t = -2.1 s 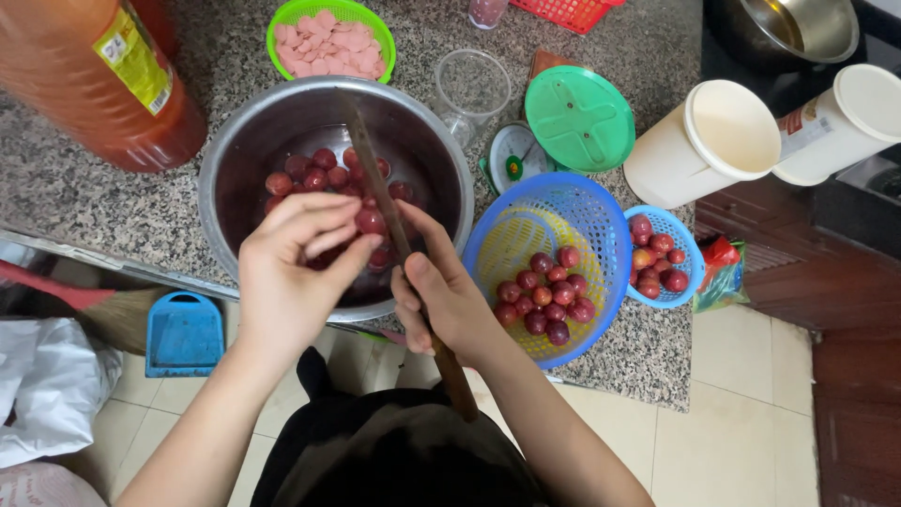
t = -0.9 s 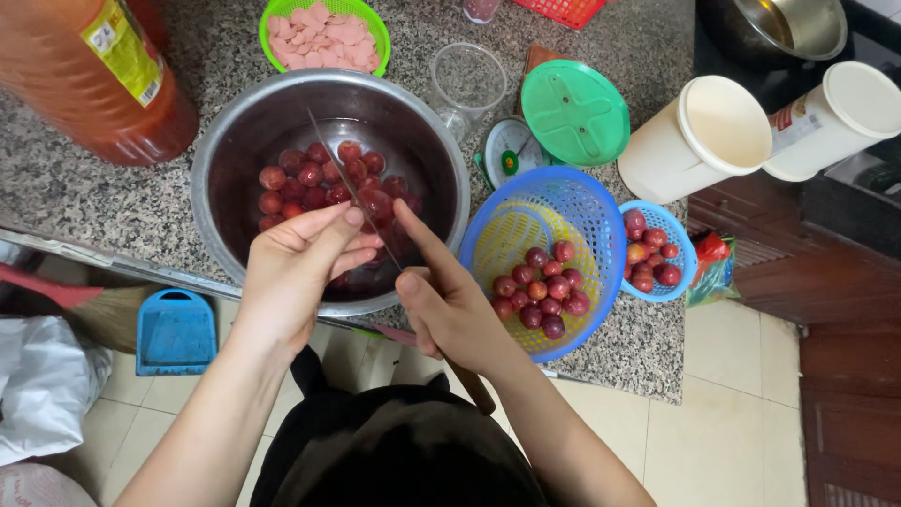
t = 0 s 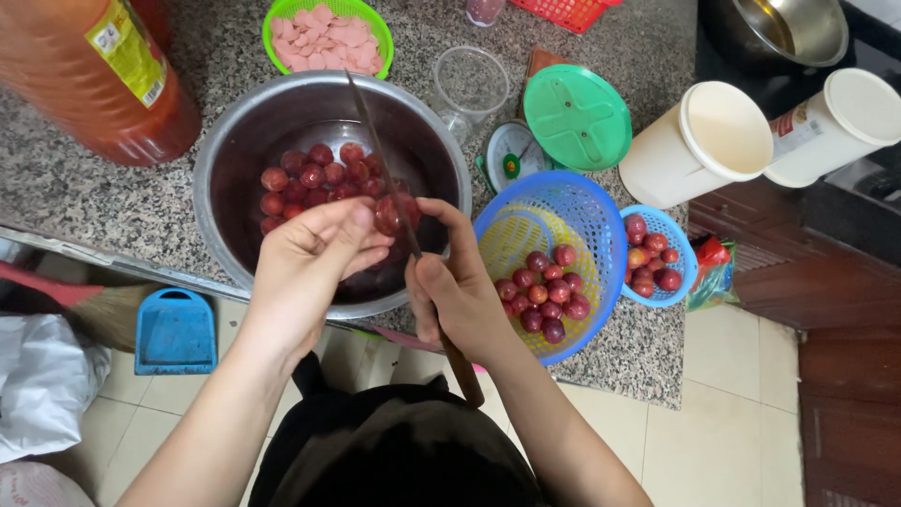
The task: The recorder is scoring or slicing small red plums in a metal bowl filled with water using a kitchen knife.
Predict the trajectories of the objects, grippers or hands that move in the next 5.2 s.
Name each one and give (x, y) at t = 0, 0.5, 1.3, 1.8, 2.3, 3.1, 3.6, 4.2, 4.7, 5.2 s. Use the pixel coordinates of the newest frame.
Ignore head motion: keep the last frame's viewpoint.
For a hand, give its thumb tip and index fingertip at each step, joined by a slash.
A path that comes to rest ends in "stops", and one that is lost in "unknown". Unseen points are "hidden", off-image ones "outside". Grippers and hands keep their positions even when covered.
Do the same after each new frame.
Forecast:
long kitchen knife with wooden handle: (411, 239) (421, 240) (423, 240) (434, 240) (415, 257) (410, 249) (406, 251) (417, 241) (566, 267) (706, 336)
small red plum: (394, 213) (387, 213) (375, 200) (383, 198) (366, 199) (384, 215) (389, 216) (391, 227) (397, 183) hidden
left hand: (364, 219)/(377, 208) (377, 237)/(382, 216) (370, 224)/(361, 182) (368, 218)/(379, 195) (362, 222)/(357, 183) (384, 238)/(373, 202) (375, 228)/(385, 213) (368, 265)/(392, 231) (394, 198)/(400, 179) (532, 269)/(530, 264)
right hand: (425, 260)/(421, 207) (447, 251)/(416, 207) (455, 238)/(400, 214) (459, 238)/(404, 217) (425, 272)/(405, 216) (424, 255)/(408, 220) (417, 258)/(407, 218) (432, 235)/(401, 205) (600, 257)/(538, 242) (746, 337)/(680, 317)

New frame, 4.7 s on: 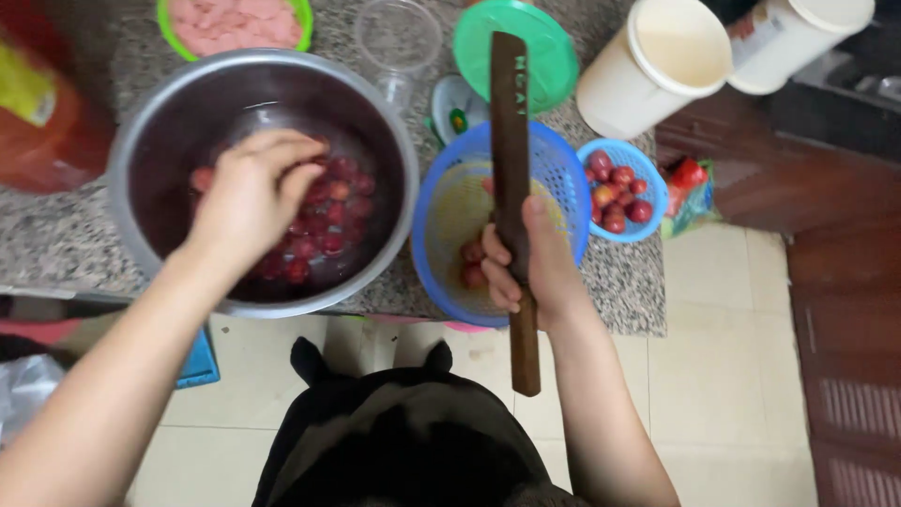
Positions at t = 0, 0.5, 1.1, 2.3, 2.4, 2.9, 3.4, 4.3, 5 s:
long kitchen knife with wooden handle: (512, 211) (675, 256) (535, 231) (326, 221) (331, 219) (326, 207) (322, 213) (331, 226) (313, 246)
small red plum: hidden hidden (467, 184) (289, 197) (292, 196) (287, 192) (303, 188) (270, 181) (273, 191)
left hand: (316, 170)/(319, 147) (499, 217)/(496, 213) (448, 194)/(454, 169) (299, 217)/(274, 186) (296, 216)/(275, 182) (295, 213)/(275, 177) (287, 204)/(291, 189) (251, 204)/(258, 165) (261, 209)/(268, 177)
right hand: (543, 194)/(482, 189) (715, 249)/(647, 241) (557, 226)/(514, 206) (335, 215)/(318, 189) (339, 215)/(321, 189) (337, 195)/(315, 178) (326, 219)/(321, 177) (338, 219)/(308, 194) (319, 263)/(305, 198)

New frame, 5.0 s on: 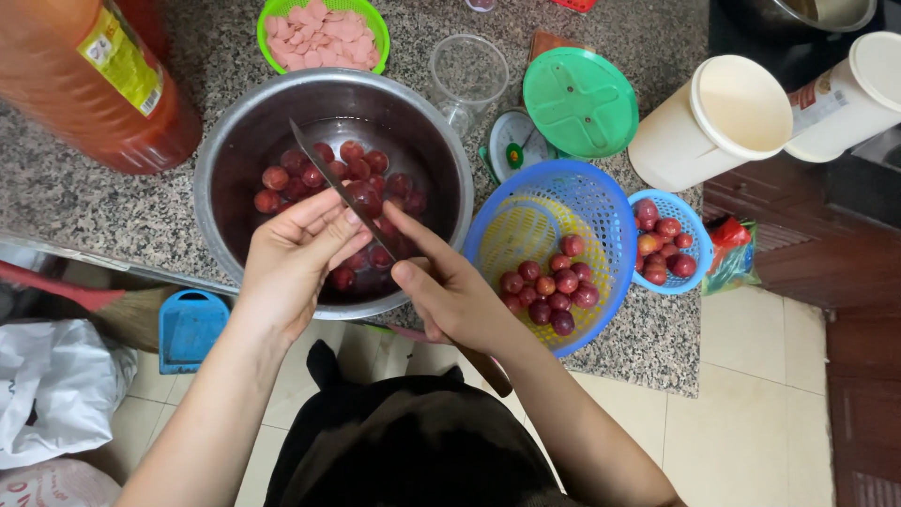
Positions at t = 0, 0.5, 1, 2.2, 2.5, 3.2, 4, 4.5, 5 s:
long kitchen knife with wooden handle: (393, 256) (388, 239) (390, 235) (411, 227) (408, 241) (399, 245) (405, 224) (398, 226) (411, 228)
small red plum: (362, 201) (371, 208) (374, 209) (360, 197) (357, 194) (360, 198) (379, 207) (369, 204) (378, 211)
left hand: (351, 217)/(358, 188) (366, 234)/(357, 198) (361, 219)/(366, 205) (340, 212)/(349, 184) (353, 218)/(345, 167) (354, 218)/(345, 182) (363, 224)/(351, 190) (370, 229)/(360, 188) (347, 234)/(368, 206)
right hand: (399, 273)/(390, 211) (397, 250)/(393, 210) (397, 249)/(393, 202) (430, 226)/(392, 190) (420, 240)/(390, 205) (407, 254)/(390, 198) (419, 225)/(399, 198) (414, 230)/(390, 192) (428, 205)/(392, 195)

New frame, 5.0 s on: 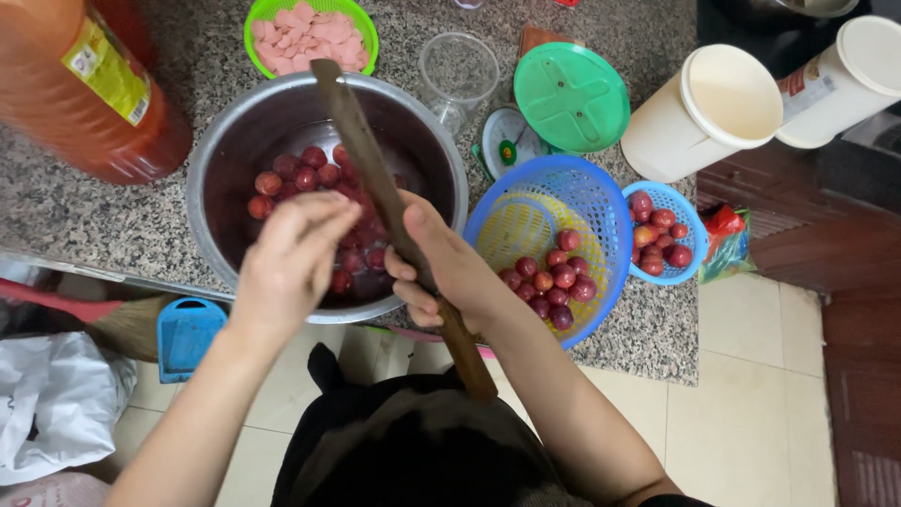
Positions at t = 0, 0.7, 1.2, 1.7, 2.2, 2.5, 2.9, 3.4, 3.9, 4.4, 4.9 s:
long kitchen knife with wooden handle: (398, 230) (656, 280) (698, 319) (549, 266) (406, 257) (385, 255) (388, 236) (391, 237) (389, 235) (397, 234) (389, 248)
small red plum: hidden hidden hidden (498, 207) (376, 210) (364, 216) (367, 205) (368, 205) (366, 204) (364, 212) (358, 196)
left hand: (335, 238)/(353, 209) (515, 238)/(526, 232) (509, 273)/(507, 259) (493, 215)/(502, 190) (364, 220)/(367, 207) (360, 232)/(358, 214) (358, 231)/(351, 196) (361, 230)/(349, 203) (351, 220)/(353, 204) (368, 235)/(356, 192) (337, 207)/(352, 189)
right hand: (414, 206)/(379, 197) (702, 260)/(629, 250) (742, 308)/(668, 289) (566, 271)/(546, 237) (411, 275)/(405, 210) (391, 264)/(385, 211) (396, 248)/(391, 199) (400, 249)/(391, 197) (397, 250)/(390, 197) (412, 230)/(382, 203) (398, 270)/(389, 204)

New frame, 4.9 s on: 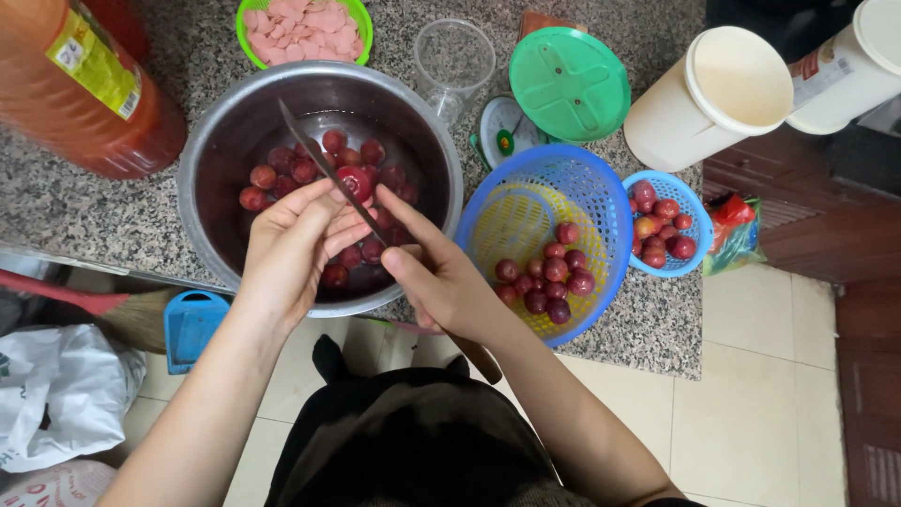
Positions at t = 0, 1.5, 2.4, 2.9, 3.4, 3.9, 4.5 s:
long kitchen knife with wooden handle: (383, 238) (387, 222) (389, 224) (407, 221) (397, 243) (391, 231) (389, 230)
small red plum: (352, 184) (368, 192) (360, 197) (349, 186) (362, 190) (361, 189) (364, 198)
left hand: (330, 196)/(346, 178) (360, 214)/(348, 187) (354, 218)/(339, 191) (323, 200)/(342, 181) (344, 204)/(352, 181) (345, 207)/(347, 172) (358, 224)/(354, 191)
right hand: (392, 261)/(383, 192) (403, 238)/(388, 184) (401, 228)/(381, 185) (427, 212)/(385, 199) (394, 256)/(388, 188) (400, 243)/(389, 185) (401, 242)/(389, 192)

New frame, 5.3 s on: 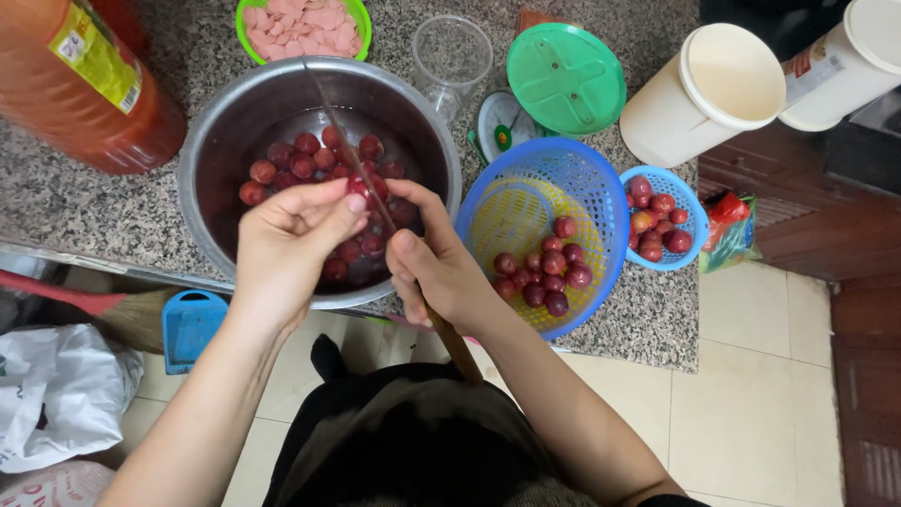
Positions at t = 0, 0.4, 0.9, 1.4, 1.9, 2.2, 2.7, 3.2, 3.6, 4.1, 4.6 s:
long kitchen knife with wooden handle: (387, 220) (392, 223) (440, 219) (655, 249) (684, 306) (567, 258) (435, 246) (392, 240) (407, 228) (402, 224) (398, 226)
small red plum: (366, 190) (359, 191) (315, 176) hidden hidden hidden hidden hidden hidden hidden hidden
small red plum: hidden hidden hidden hidden (542, 256) (513, 211) (405, 198) (378, 203) (389, 195) (382, 194) (380, 204)
left hand: (348, 201)/(356, 191) (352, 209)/(345, 184) (311, 189)/(310, 161) (529, 264)/(540, 257) (533, 277)/(541, 253) (513, 218)/(514, 187) (392, 210)/(400, 193) (362, 222)/(369, 197) (381, 220)/(373, 185) (377, 218)/(367, 181) (369, 221)/(369, 196)
right hand: (400, 234)/(390, 186) (411, 227)/(382, 187) (457, 197)/(444, 258) (692, 239)/(630, 224) (713, 296)/(663, 279) (582, 268)/(566, 233) (435, 247)/(432, 195) (398, 255)/(404, 202) (412, 237)/(413, 188) (413, 250)/(405, 186) (410, 244)/(399, 189)

